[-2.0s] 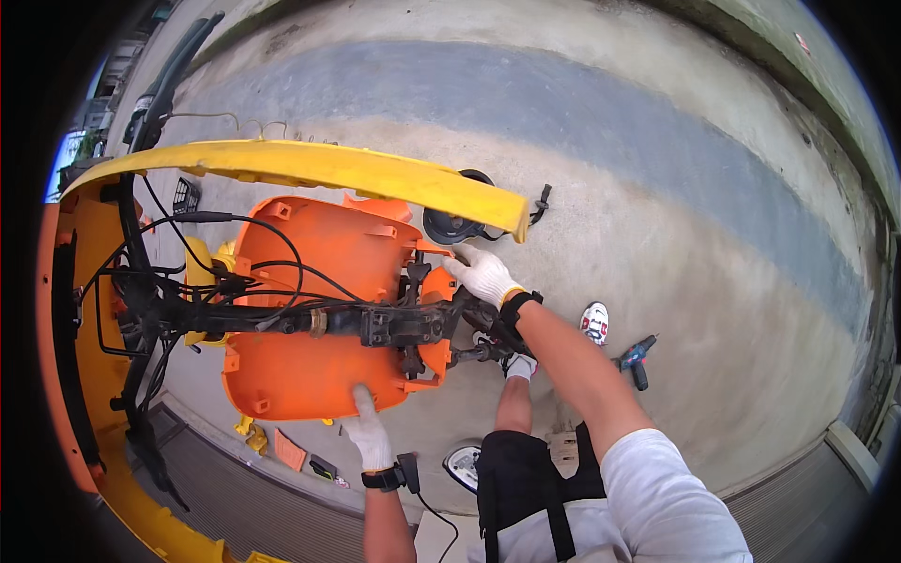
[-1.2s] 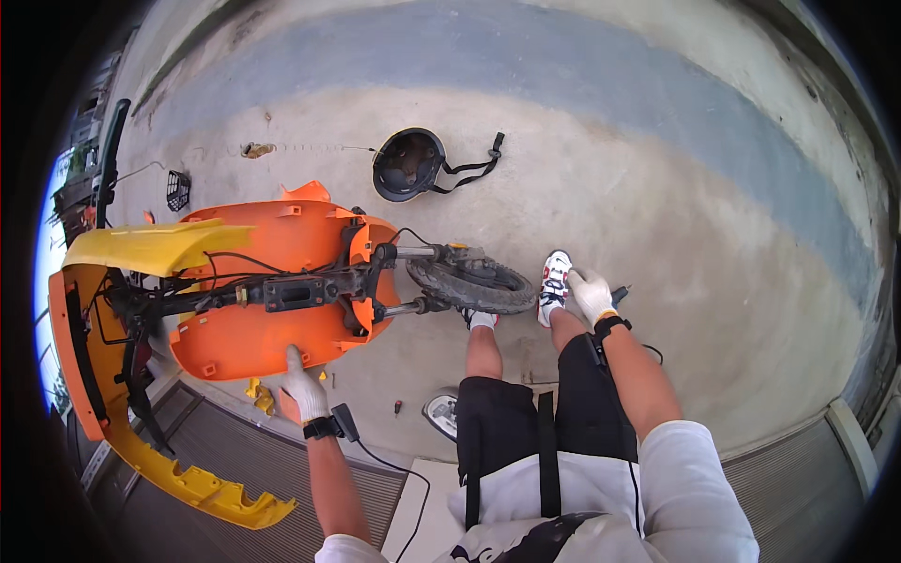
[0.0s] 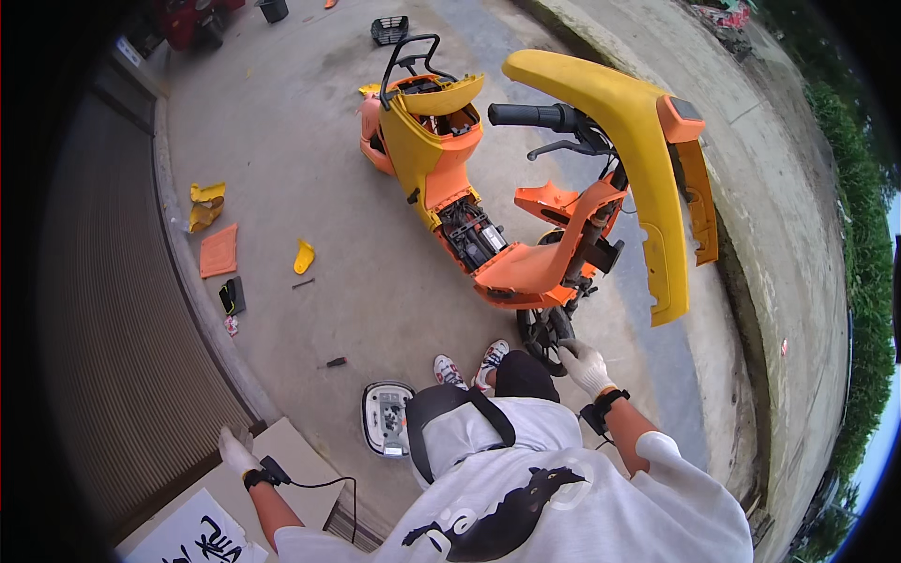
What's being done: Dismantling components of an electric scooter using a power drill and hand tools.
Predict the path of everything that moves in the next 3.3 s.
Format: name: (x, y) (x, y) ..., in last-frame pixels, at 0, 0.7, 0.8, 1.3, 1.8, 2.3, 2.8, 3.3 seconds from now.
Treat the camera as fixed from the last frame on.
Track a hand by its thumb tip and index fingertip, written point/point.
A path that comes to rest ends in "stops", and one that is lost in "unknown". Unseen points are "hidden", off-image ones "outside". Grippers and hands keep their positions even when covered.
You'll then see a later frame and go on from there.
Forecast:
small wooden stool: (518, 447) (518, 447) (518, 447) (518, 447) (518, 447) (518, 447) (518, 447) (516, 412)
left hand: (221, 426)/(226, 424) (363, 357)/(352, 349) (352, 339)/(339, 329) (337, 211)/(332, 217) (410, 214)/(405, 218) (331, 207)/(333, 201) (270, 234)/(264, 235) (308, 202)/(310, 198)
right hand: (564, 349)/(564, 344) (549, 269)/(567, 265) (549, 279)/(568, 276) (415, 419)/(415, 427) (354, 385)/(354, 392) (404, 409)/(402, 409) (481, 436)/(467, 433) (482, 388)/(474, 382)

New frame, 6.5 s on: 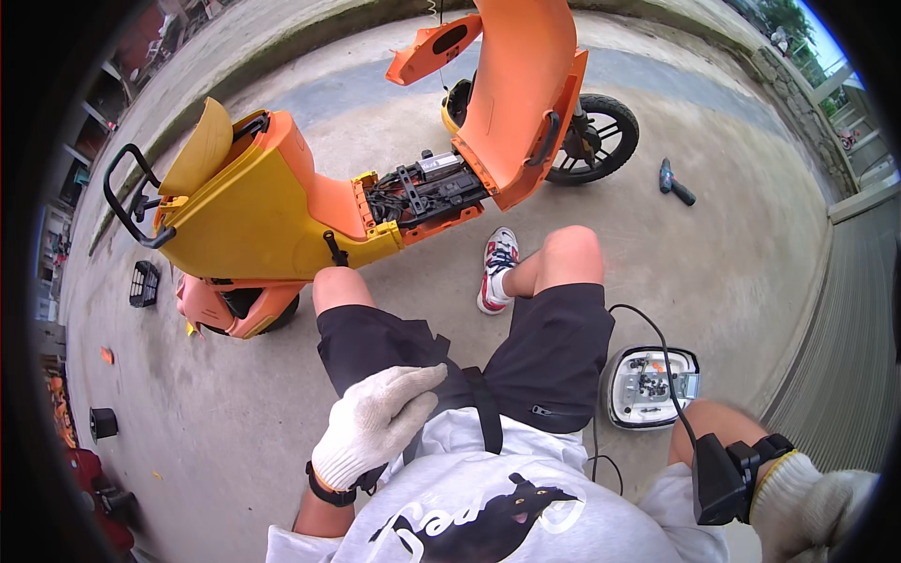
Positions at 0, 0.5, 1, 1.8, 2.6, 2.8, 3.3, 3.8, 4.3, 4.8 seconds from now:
left hand: (424, 402)/(435, 375) (426, 379)/(434, 352) (446, 340)/(459, 316) (361, 249)/(361, 241) (315, 309)/(310, 302) (330, 338)/(326, 336) (363, 272)/(365, 277) (480, 264)/(465, 264) (507, 333)/(496, 338) (500, 291)/(492, 299)

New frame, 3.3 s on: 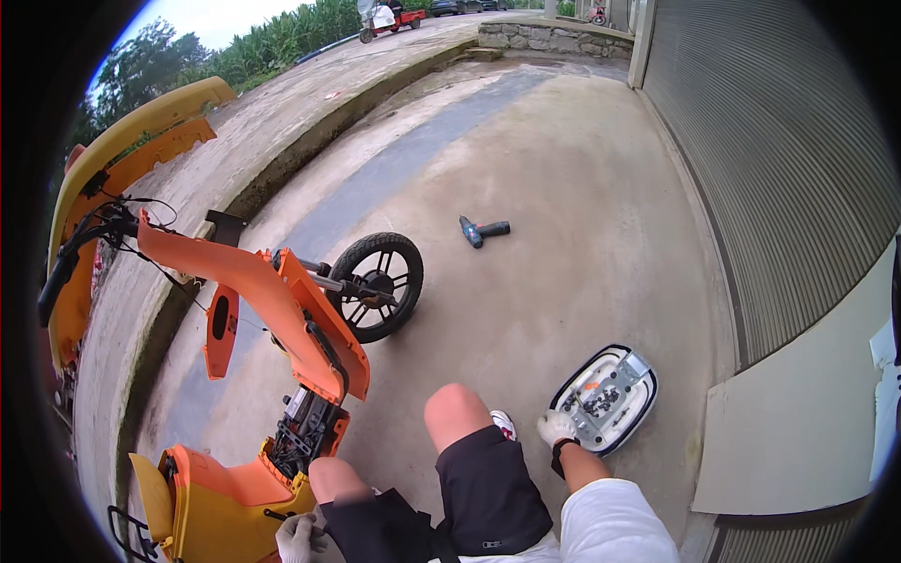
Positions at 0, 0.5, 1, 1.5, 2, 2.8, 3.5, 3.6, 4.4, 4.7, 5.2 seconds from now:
blue cordless drill: (477, 231) (477, 231) (477, 231) (476, 237) (484, 273) (401, 492) (387, 529) (390, 528) (423, 539) (414, 536) (423, 541)
left hand: (306, 522)/(313, 522) (380, 453)/(373, 458) (455, 471)/(454, 479) (418, 451)/(420, 460) (403, 447)/(405, 450) (427, 526)/(398, 470) (433, 548)/(417, 518) (433, 549)/(418, 517) (450, 549)/(441, 510) (470, 549)/(468, 521) (453, 545)/(451, 516)
right hand: (540, 419)/(545, 419) (511, 321)/(517, 324) (492, 250)/(494, 233) (495, 249)/(500, 237) (494, 298)/(510, 289) (440, 520)/(439, 481) (440, 450)/(429, 470) (442, 450)/(435, 470) (472, 446)/(487, 471) (465, 445)/(483, 472) (466, 448)/(480, 478)

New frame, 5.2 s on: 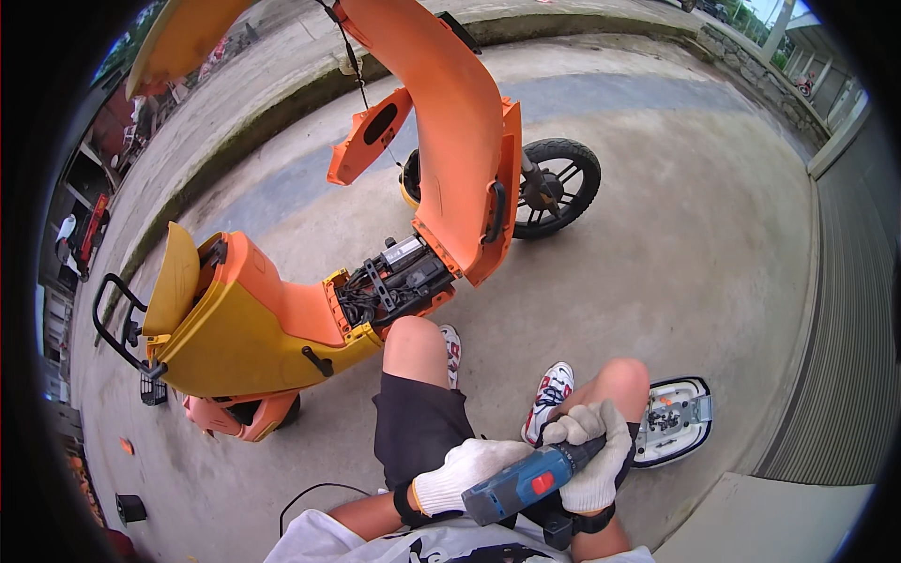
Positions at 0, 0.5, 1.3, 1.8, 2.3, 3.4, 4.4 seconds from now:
blue cordless drill: (529, 480) (532, 476) (511, 467) (513, 456) (421, 429) (466, 422) (483, 460)
left hand: (516, 487)/(533, 456) (524, 485)/(541, 448) (498, 457)/(507, 444) (533, 490)/(528, 471) (439, 468)/(449, 431) (475, 454)/(482, 435) (484, 476)/(491, 468)
right hand: (612, 400)/(606, 437) (617, 397)/(608, 432) (589, 382)/(584, 403) (629, 380)/(601, 406) (648, 450)/(637, 443) (662, 419)/(664, 420) (702, 385)/(689, 385)

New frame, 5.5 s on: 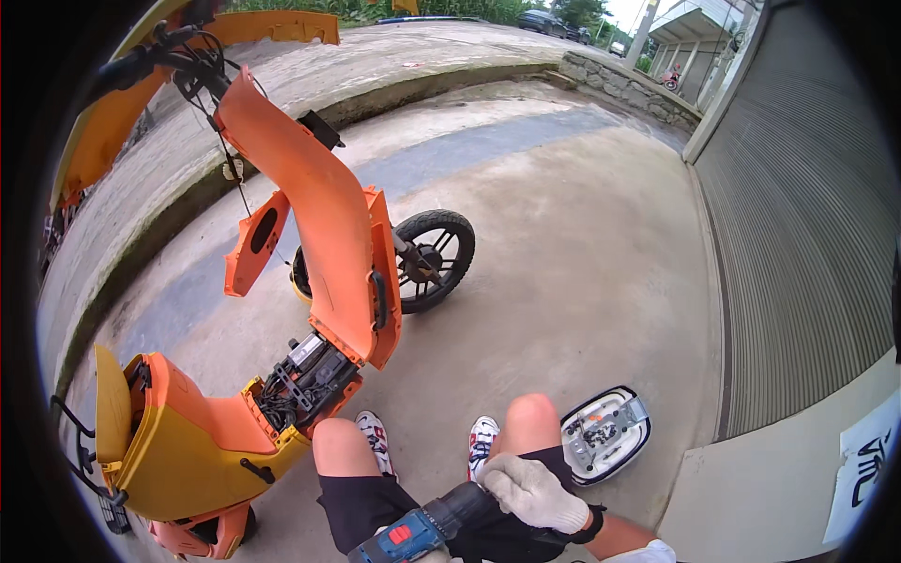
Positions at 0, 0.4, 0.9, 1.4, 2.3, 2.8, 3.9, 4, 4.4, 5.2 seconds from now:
blue cordless drill: (415, 532) (415, 531) (391, 534) (402, 526) (414, 530) (436, 534) (452, 531) (452, 531) (465, 534) (469, 532)
left hand: (442, 557)/(446, 534) (443, 556)/(443, 530) outside/(425, 535) (428, 556)/(432, 536) (429, 559)/(433, 550) (426, 549)/outside (449, 544)/(450, 532) (450, 543)/(448, 536) (451, 542)/(450, 530) (462, 537)/(457, 531)
right hand: (488, 474)/(480, 479) (484, 471)/(471, 463) (483, 451)/(466, 435) (476, 452)/(461, 438) (486, 479)/(461, 443) (492, 481)/(439, 476) (506, 436)/(486, 448) (504, 437)/(486, 446) (493, 441)/(476, 444) (505, 439)/(491, 441)

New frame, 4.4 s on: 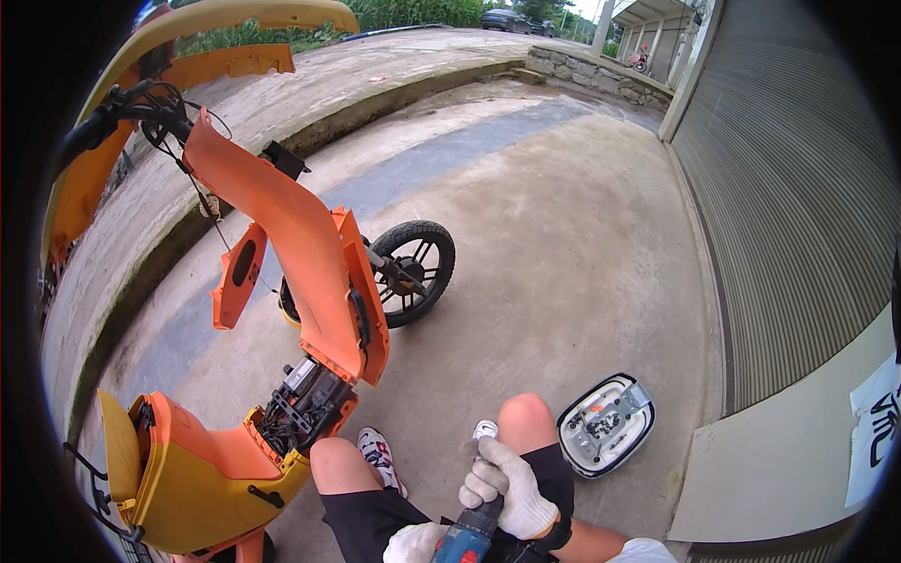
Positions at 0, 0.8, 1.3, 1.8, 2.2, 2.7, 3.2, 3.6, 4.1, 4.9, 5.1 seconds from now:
blue cordless drill: (467, 539) (469, 537) (483, 548) (460, 547) (455, 562) (312, 513) (311, 509) (332, 460) (366, 412) (392, 420) (346, 436)
metal screwdriver bit: hidden hidden hidden hidden (535, 487) (325, 432) (314, 427) (343, 377) hidden hidden hidden
left hand: (456, 549)/(454, 537) (465, 543)/(459, 537) (484, 552)/(483, 522) (472, 558)/(469, 524) outside/(461, 540) (341, 530)/(344, 506) (322, 512)/(335, 495) (365, 469)/(365, 443) (419, 411)/(405, 387) (437, 428)/(417, 403) (377, 447)/(388, 427)
right hand: (484, 445)/(467, 450) (495, 442)/(480, 445) (533, 422)/(524, 437) (534, 450)/(473, 475) (588, 424)/(537, 436) (751, 432)/(741, 399) (718, 444)/(720, 419) (547, 501)/(542, 474) (399, 542)/(406, 527) (416, 560)/(414, 530) (497, 527)/(479, 505)

